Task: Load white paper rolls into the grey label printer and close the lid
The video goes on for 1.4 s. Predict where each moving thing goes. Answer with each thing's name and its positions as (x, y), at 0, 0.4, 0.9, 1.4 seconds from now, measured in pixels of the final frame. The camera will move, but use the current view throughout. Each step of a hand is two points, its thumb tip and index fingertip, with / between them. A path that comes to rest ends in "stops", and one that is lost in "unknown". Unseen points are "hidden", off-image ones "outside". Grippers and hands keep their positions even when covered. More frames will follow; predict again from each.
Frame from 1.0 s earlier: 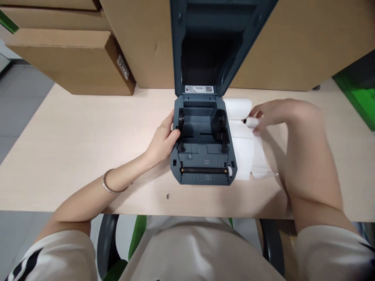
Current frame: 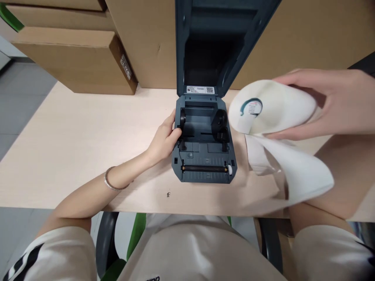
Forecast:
large white label roll: (272, 107) (209, 112) (202, 123) (202, 123)
right hand: (263, 130)/(254, 93) (209, 123)/(198, 97) (204, 159)/(191, 139) (204, 194)/(189, 168)

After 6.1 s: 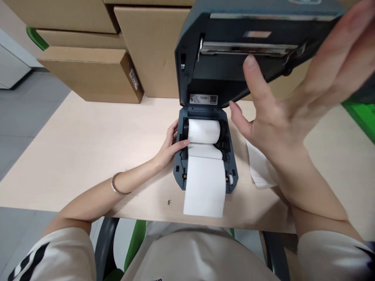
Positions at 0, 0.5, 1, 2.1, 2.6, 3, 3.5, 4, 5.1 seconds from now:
large white label roll: (204, 131) (204, 131) (203, 131) (243, 121) (238, 126) stops
small white paper roll: hidden (256, 133) (256, 133) hidden (255, 132) (236, 130) (209, 127) (203, 138) (202, 136)
grey label printer lid: (237, 51) (220, 49) stops
right hand: (222, 115)/(245, 53) (232, 99)/(244, 55) (203, 139)/(201, 119) (241, 131)/(241, 114) (250, 135)/(256, 130) unknown

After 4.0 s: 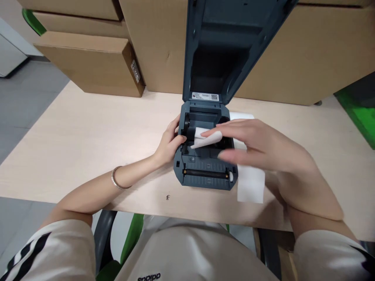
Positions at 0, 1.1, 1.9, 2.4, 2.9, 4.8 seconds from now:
grey label printer lid: (227, 43) (227, 43) (227, 43) (229, 46) (210, 142) hidden
left hand: (184, 137)/(186, 115) (191, 138)/(185, 115) (183, 125)/(186, 115) (176, 119)/(188, 113) (174, 119)/(187, 117) (189, 129)/(185, 115)
right hand: (211, 149)/(201, 141) (208, 180)/(201, 176) (262, 90)/(283, 106) (280, 63)/(242, 52) (239, 149)/(223, 125) unknown

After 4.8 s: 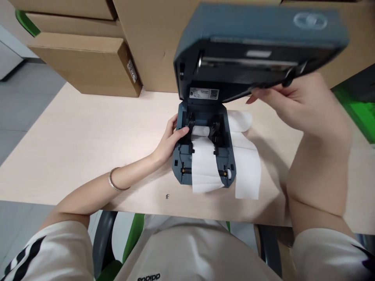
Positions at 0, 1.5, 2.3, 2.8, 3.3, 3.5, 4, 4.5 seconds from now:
large white label roll: (239, 121) (239, 121) (239, 121) (236, 120) (265, 97) (228, 106) (202, 119) (204, 126)
small white paper roll: (201, 131) (230, 116) (251, 124) stops
left hand: (187, 128)/(183, 114) (189, 135)/(188, 113) (187, 134)/(187, 114) (182, 133)/(190, 111) stops

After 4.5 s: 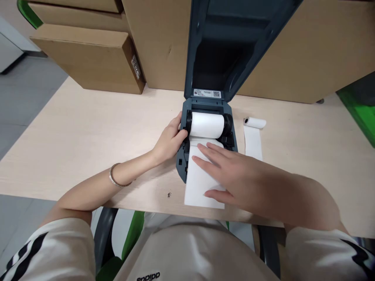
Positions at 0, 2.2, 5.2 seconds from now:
grey label printer lid: (230, 41) (216, 138) (227, 121)
left hand: (186, 132)/(194, 111) (181, 117)/(184, 98) (165, 110)/(183, 102)
right hand: (205, 185)/(194, 159) (224, 171)/(246, 142) (261, 128)/(267, 110)

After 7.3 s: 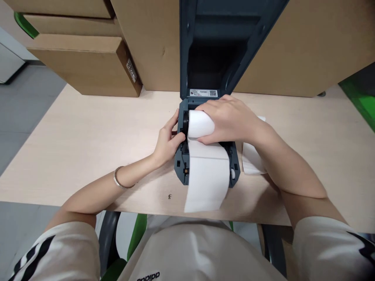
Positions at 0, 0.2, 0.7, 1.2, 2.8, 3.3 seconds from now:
large white label roll: (203, 124) (215, 113) (246, 104) (243, 118) hidden hidden
small white paper roll: (261, 119) (261, 119) (261, 119) (261, 119) (223, 105) (198, 121)
right hand: (201, 136)/(197, 118) (212, 132)/(207, 104) (241, 121)/(243, 103) (243, 114)/(239, 103) (226, 114)/(218, 99) (200, 116)/(195, 118)

